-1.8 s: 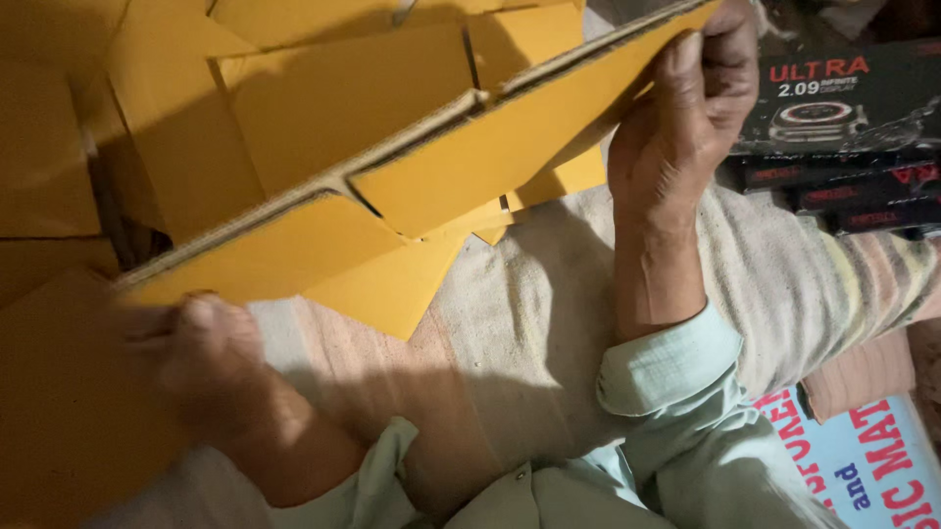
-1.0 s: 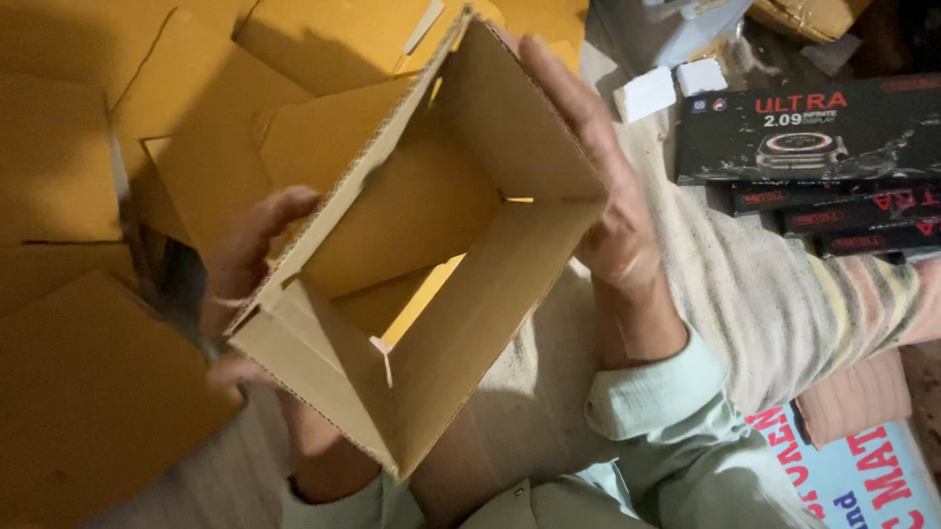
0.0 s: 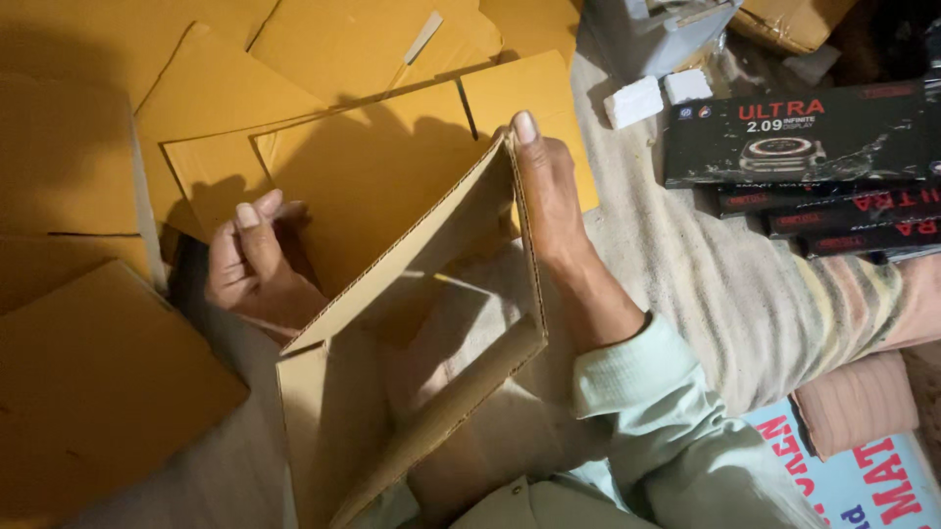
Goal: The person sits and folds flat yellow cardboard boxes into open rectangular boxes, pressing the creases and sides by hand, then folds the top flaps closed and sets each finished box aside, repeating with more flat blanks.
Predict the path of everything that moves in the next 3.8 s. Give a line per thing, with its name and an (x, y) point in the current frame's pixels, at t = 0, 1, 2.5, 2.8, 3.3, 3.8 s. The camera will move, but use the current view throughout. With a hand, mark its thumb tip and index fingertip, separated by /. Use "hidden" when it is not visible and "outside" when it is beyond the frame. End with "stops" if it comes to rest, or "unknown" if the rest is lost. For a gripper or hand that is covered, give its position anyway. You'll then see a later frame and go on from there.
yellow cardboard box: (412, 331) (540, 225) (575, 212) (559, 202) (556, 190) (553, 195)
left hand: (242, 214)/(270, 202) (427, 357)/(390, 148) (463, 323)/(481, 214) (468, 286)/(496, 219) (477, 225)/(419, 118) (476, 248)/(482, 204)
right hand: (528, 123)/(504, 177) (786, 153)/(695, 178) (718, 290)/(697, 206) (714, 263)/(659, 254) (683, 227)/(765, 142) (593, 223)/(661, 122)

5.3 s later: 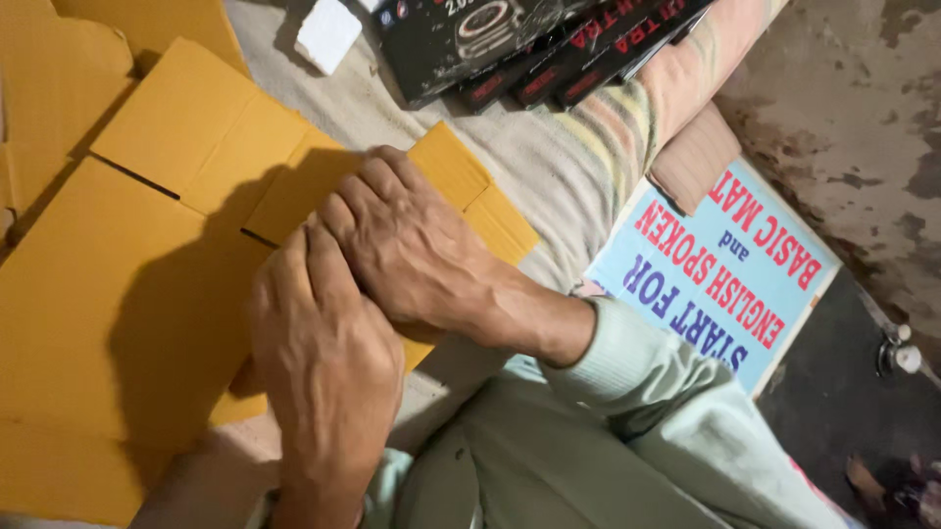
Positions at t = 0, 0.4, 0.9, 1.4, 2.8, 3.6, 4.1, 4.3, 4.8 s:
yellow cardboard box: (404, 264) (402, 295) (414, 277) (399, 280) (407, 273) (386, 275) (392, 289) (398, 279) (407, 279)
left hand: (354, 286)/(324, 227) (350, 257)/(324, 259) (381, 268)/(352, 208) (452, 351)/(386, 229) (414, 345)/(277, 212) (386, 390)/(281, 347) (273, 411)/(239, 293) (273, 368)/(238, 272) (350, 309)/(291, 287)
right hand: (336, 257)/(337, 221) (360, 216)/(364, 180) (375, 278)/(360, 193) (423, 286)/(403, 192) (496, 235)/(494, 177) (493, 268)/(488, 210) (523, 270)/(487, 245) (498, 259)/(474, 220) (481, 190)/(432, 172)

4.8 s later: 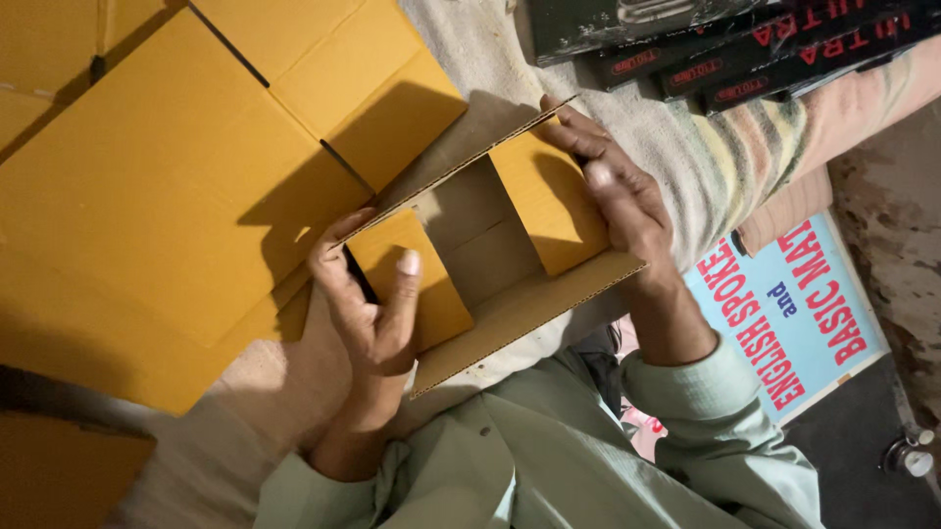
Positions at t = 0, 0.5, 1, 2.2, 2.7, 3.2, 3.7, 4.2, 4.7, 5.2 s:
yellow cardboard box: (482, 247) (467, 237) (470, 249) (476, 245) (389, 319) (355, 339) (377, 351) (377, 345) (368, 365) (391, 320)
left hand: (411, 259)/(357, 218) (349, 288)/(346, 225) (431, 330)/(430, 260) (344, 304)/(363, 218) (348, 324)/(286, 274) (316, 322)/(280, 298) (330, 316)/(311, 323) (313, 331)/(283, 320) (344, 359)/(257, 350) (348, 330)/(303, 305)
right hand: (600, 175)/(547, 138) (549, 219)/(564, 186) (532, 232)/(530, 139) (388, 280)/(370, 204) (432, 261)/(429, 185) (331, 317)/(294, 282) (370, 303)/(363, 273) (364, 285)/(372, 252) (410, 338)/(394, 273) (427, 287)/(420, 212)

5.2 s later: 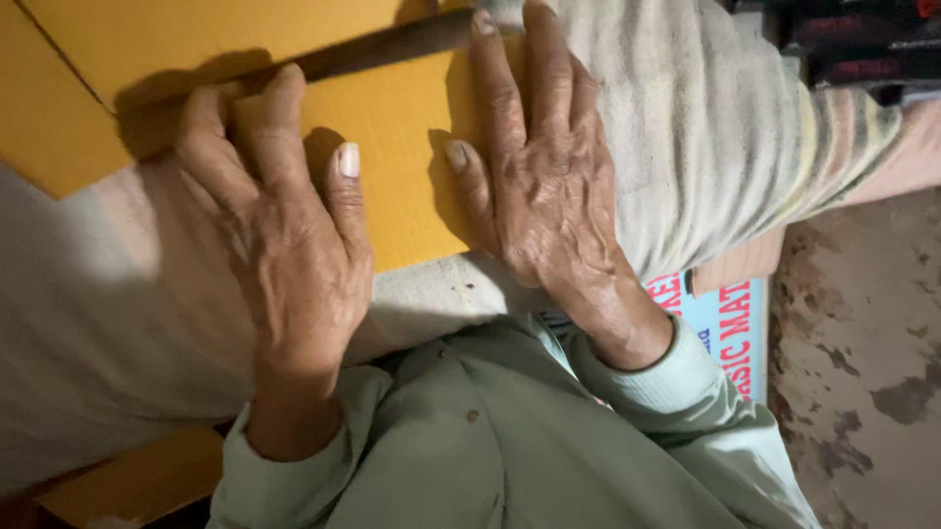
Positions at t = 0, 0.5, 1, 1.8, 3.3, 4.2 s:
yellow cardboard box: (400, 169) (410, 156) (393, 169) (392, 182) (384, 136) (372, 136)
left hand: (342, 159)/(291, 103) (354, 157)/(314, 77) (364, 121)/(319, 77) (347, 107)/(303, 104) (376, 202)/(306, 64) (384, 220)/(288, 113)
right hand: (454, 150)/(496, 30) (357, 150)/(366, 46) (373, 125)/(394, 35) (377, 86)/(411, 69) (389, 221)/(405, 54) (436, 182)/(487, 25)

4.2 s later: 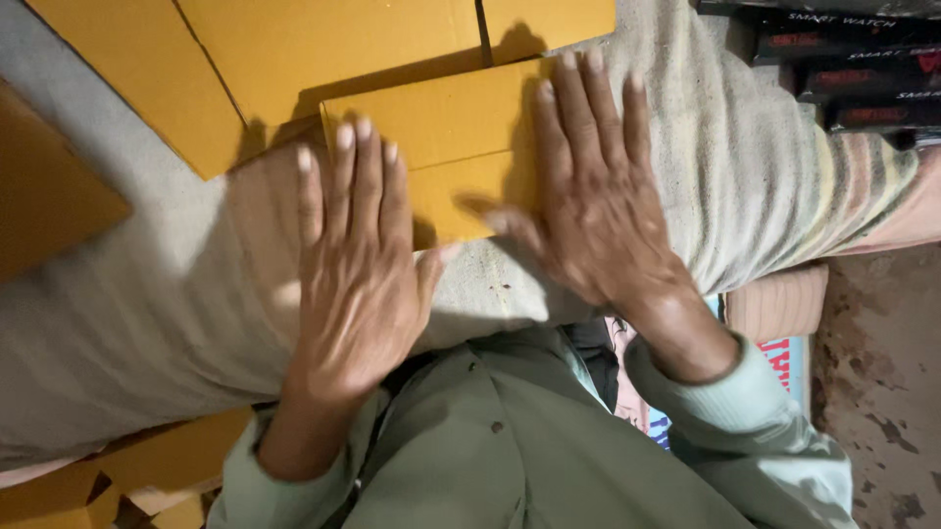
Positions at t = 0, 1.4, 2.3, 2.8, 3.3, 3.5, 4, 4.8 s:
yellow cardboard box: (448, 159) (489, 233) (480, 201) (478, 198) (467, 203) (470, 223) (480, 221) (467, 213)
left hand: (449, 228)/(387, 138) (358, 229)/(344, 202) (441, 342)/(395, 206) (384, 192)/(357, 144) (442, 128)/(414, 127) (422, 169)/(390, 174) (459, 181)/(421, 131) (438, 194)/(403, 130)
right hand: (494, 199)/(547, 78) (359, 262)/(408, 226) (529, 246)/(553, 205) (430, 175)/(435, 92) (463, 165)/(479, 76) (478, 176)/(507, 90) (515, 139)/(533, 108) (470, 176)/(485, 96)

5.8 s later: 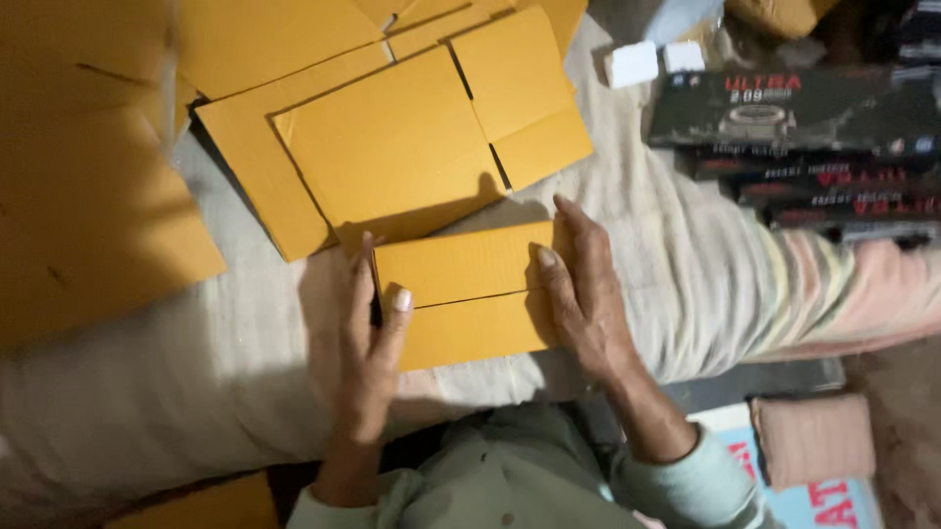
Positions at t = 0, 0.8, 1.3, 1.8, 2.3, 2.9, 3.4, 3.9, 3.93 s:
yellow cardboard box: (468, 297) (443, 273) (450, 270) (441, 271) (444, 269) (444, 270) (453, 282) (392, 244) (307, 298)
left hand: (404, 292)/(373, 241) (381, 266)/(346, 222) (421, 254)/(344, 210) (400, 253)/(350, 215) (389, 248)/(350, 216) (390, 249)/(343, 217) (362, 270)/(345, 238) (394, 282)/(387, 261) (398, 281)/(392, 260)
right hand: (546, 254)/(564, 202) (511, 226)/(531, 174) (478, 235)/(527, 175) (486, 227)/(521, 174) (486, 230)/(523, 178) (498, 230)/(526, 174) (515, 270)/(559, 202) (486, 248)/(509, 193) (442, 288)/(459, 222)

